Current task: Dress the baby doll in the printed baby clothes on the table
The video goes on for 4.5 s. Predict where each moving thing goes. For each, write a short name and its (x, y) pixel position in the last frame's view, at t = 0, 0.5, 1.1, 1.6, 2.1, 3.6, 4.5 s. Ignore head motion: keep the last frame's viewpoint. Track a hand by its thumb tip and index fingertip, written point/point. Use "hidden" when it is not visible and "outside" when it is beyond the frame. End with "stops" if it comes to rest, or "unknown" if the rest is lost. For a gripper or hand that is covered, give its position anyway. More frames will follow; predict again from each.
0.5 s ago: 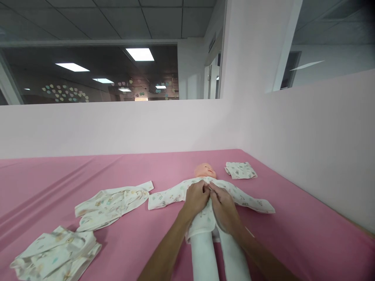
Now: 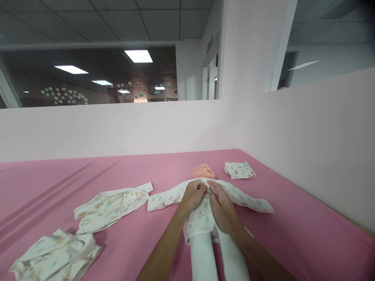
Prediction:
white printed baby shirt: (207, 199) (205, 199) (208, 194) (210, 191) (209, 191) (208, 194) (209, 197)
left hand: (206, 187)/(205, 193) (207, 186)/(209, 187) (206, 213)/(209, 209) (199, 200)/(205, 200) (203, 199)/(208, 202) (208, 198)/(207, 209) (187, 233)/(191, 231)
right hand: (212, 195)/(208, 182) (210, 195)/(205, 183) (212, 199)/(210, 200) (216, 196)/(215, 202) (222, 202)/(219, 204) (216, 209)/(211, 197) unknown

